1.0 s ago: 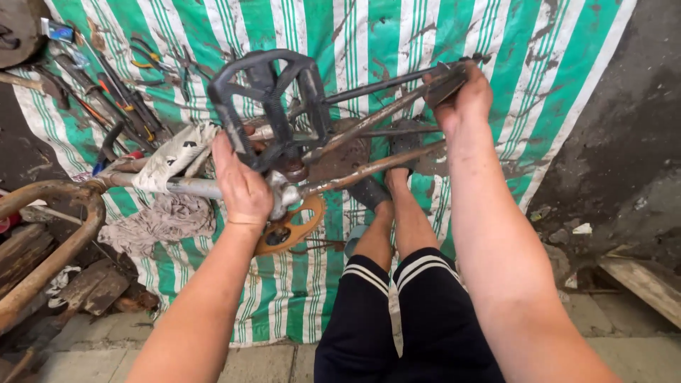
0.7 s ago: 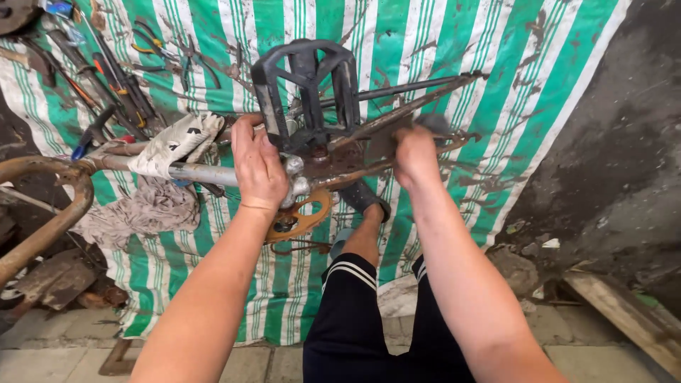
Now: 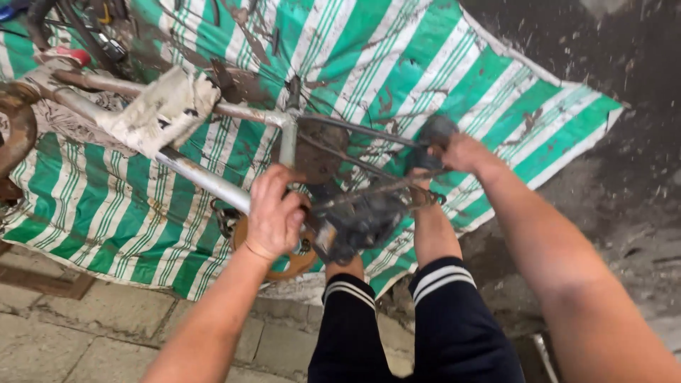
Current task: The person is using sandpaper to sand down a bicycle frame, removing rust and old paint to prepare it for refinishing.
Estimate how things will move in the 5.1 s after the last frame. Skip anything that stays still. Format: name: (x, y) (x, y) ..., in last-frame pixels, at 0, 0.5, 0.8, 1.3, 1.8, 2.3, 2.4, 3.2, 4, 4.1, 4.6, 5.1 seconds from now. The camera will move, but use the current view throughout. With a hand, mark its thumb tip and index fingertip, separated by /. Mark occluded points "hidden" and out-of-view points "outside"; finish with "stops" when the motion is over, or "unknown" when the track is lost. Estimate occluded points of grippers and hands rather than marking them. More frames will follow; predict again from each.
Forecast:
rusty bicycle frame: (218, 183) (230, 183) (235, 171) (227, 126) (228, 127) (228, 114) (227, 109) (234, 92) (208, 89) (204, 101) (195, 107) (195, 107)
piece of sandpaper: (428, 160) (447, 151) (478, 181) (659, 195) outside outside outside (151, 1) outside outside outside outside
dirty white work glove: (162, 110) (162, 110) (162, 110) (162, 110) (162, 110) (162, 110) (162, 110) (162, 110) outside outside outside outside
left hand: (297, 217)/(302, 207) (321, 225)/(322, 214) (322, 208)/(321, 202) (300, 133)/(314, 132) (311, 119)/(283, 96) (291, 113)/(275, 98) (299, 108)/(283, 91) (256, 139)/(272, 156) (241, 145)/(271, 156) (227, 157)/(262, 172) outside outside
right hand: (429, 149)/(439, 152) (440, 153)/(445, 144) (474, 183)/(475, 181) (642, 211)/(670, 188) outside outside outside outside outside outside outside outside

